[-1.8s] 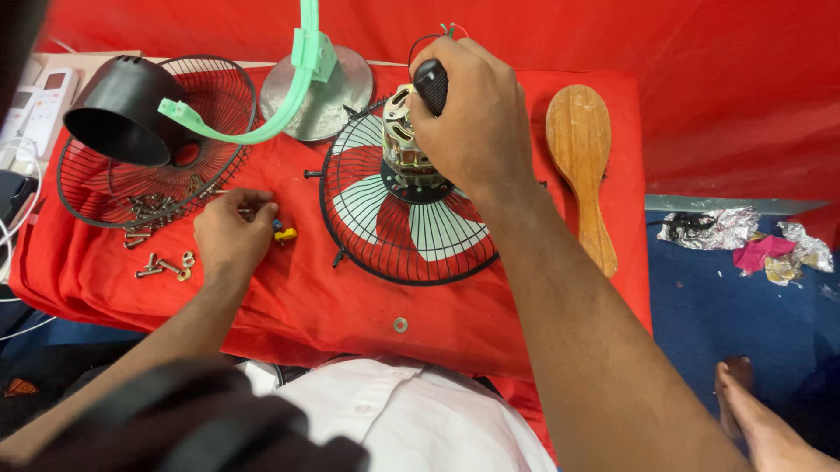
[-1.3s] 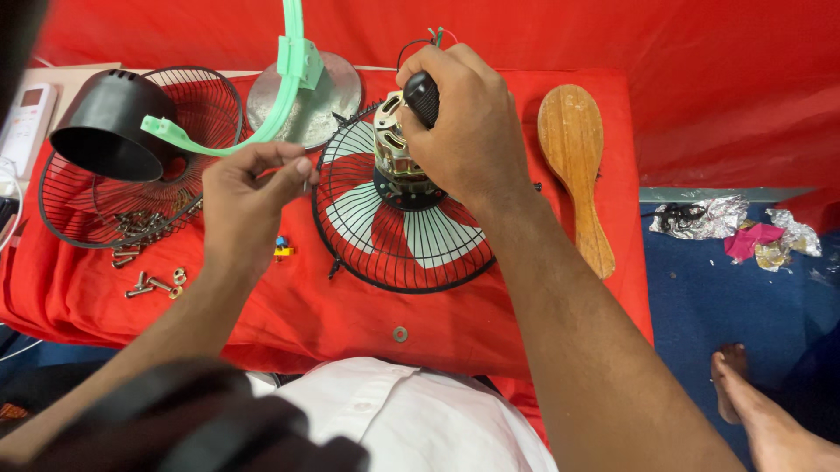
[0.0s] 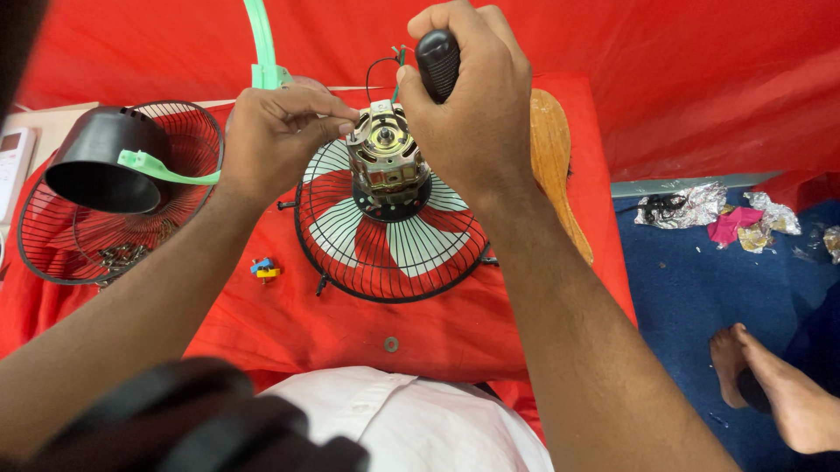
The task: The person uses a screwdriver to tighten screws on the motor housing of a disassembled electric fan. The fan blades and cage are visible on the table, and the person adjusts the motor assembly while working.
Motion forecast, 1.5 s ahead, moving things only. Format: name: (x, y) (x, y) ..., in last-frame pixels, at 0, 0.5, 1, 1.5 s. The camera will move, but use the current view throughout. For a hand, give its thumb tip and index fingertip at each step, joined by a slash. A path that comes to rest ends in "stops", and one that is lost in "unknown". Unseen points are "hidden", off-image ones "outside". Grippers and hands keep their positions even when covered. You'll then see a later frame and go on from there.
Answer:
black-handled screwdriver: (438, 71) (438, 35) (344, 26) (328, 29)
right hand: (408, 69)/(423, 33) (416, 39)/(425, 16) outside/(375, 1) outside/(353, 2)

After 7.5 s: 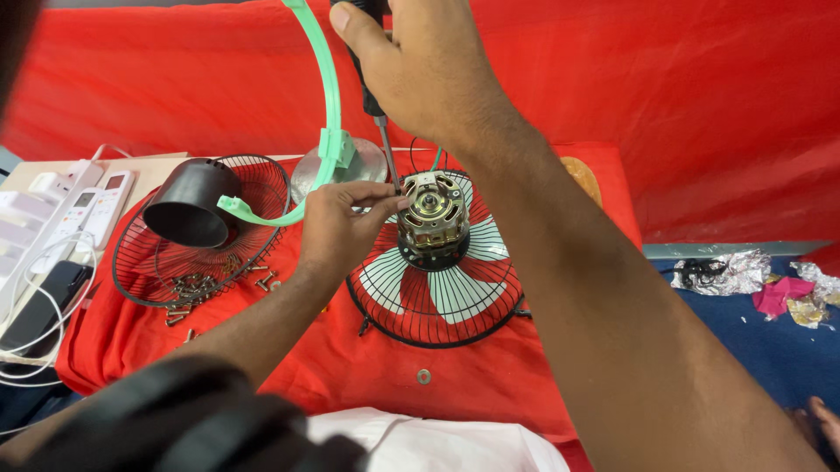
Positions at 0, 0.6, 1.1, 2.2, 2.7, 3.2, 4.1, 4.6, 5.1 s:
black-handled screwdriver: (374, 94) (370, 85) (373, 97) (372, 98) (374, 96) (382, 94) (375, 95) (403, 91) (408, 149)
left hand: (403, 203)/(395, 193) (404, 199)/(393, 189) (403, 202)/(388, 165) (403, 204)/(392, 188) (397, 208)/(391, 191) (399, 208)/(390, 187) (399, 205)/(390, 188) (400, 203)/(395, 185) (397, 201)/(377, 162)
right hand: (339, 8)/(356, 13) (312, 10)/(344, 14) (323, 17)/outside (323, 25)/(355, 27) (318, 31)/(364, 28) (337, 14)/(371, 11) (343, 14)/(366, 23) (345, 14)/(393, 7) (411, 171)/(419, 115)

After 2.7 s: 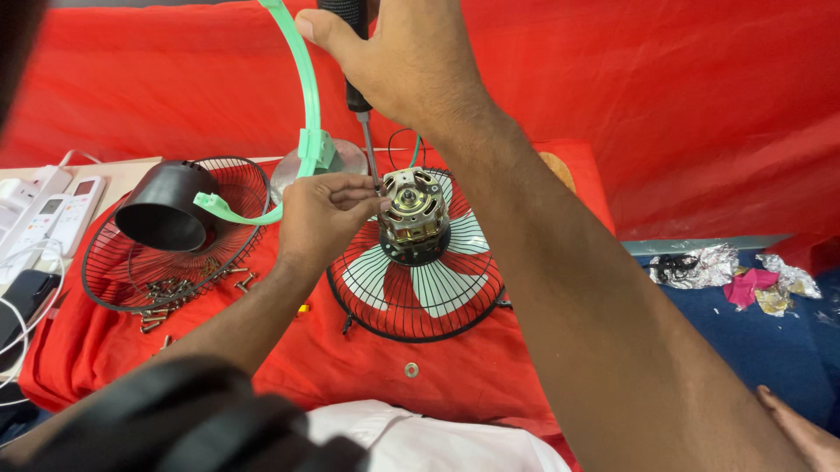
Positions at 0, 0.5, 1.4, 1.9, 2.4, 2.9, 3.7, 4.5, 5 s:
black-handled screwdriver: (357, 88) (365, 85) (358, 87) (386, 80) (393, 141) (392, 120) (377, 194) (400, 74) (396, 75)
left hand: (383, 202)/(377, 186) (385, 202)/(375, 182) (385, 199)/(376, 182) (386, 197)/(381, 179) (383, 195)/(362, 158) (391, 205)/(364, 157) (390, 217)/(369, 167) (387, 192)/(387, 182) (393, 194)/(382, 183)
right hand: (300, 22)/(346, 20) (319, 5)/(353, 2) (325, 5)/(348, 16) (326, 3)/outside (395, 162)/(402, 107) (402, 160)/(408, 83) (390, 211)/(386, 157) (385, 65)/(408, 29) (376, 78)/(398, 49)

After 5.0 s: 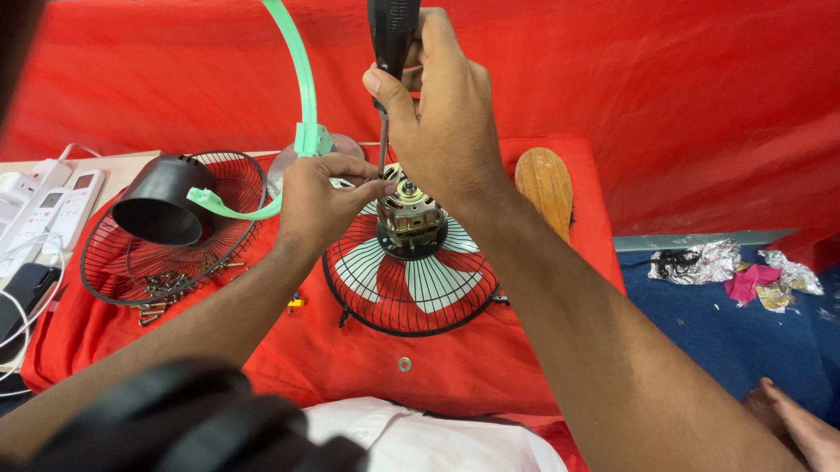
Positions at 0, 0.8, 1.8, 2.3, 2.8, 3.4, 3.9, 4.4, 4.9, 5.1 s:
black-handled screwdriver: (390, 68) (368, 65) (349, 67) (357, 65) (366, 65) (361, 70) (366, 70) (366, 69) (373, 70) (365, 71)
right hand: (370, 71)/(392, 42) (323, 21)/outside (286, 17)/outside outside outside (326, 4)/outside outside (321, 6)/outside outside (323, 5)/outside

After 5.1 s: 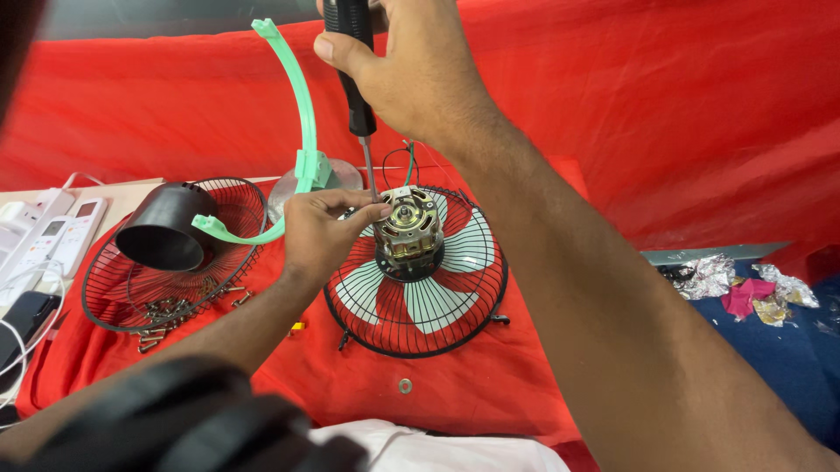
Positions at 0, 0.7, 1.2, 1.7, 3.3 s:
right hand: (316, 39)/(330, 9) (336, 8)/(350, 12) (295, 24)/outside (316, 23)/(325, 7) (299, 31)/(320, 41)

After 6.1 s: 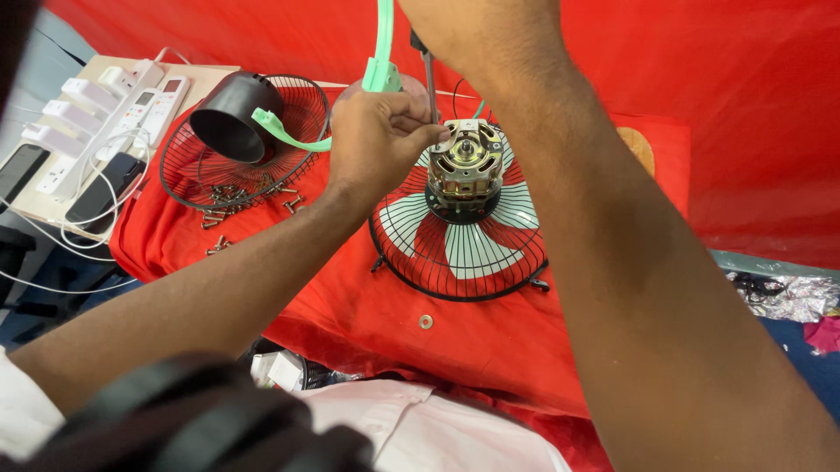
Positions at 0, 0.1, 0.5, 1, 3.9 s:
left hand: (442, 131)/(427, 132) (441, 130)/(431, 129) (440, 129)/(435, 118) (439, 132)/(436, 116) (443, 143)/(432, 98)

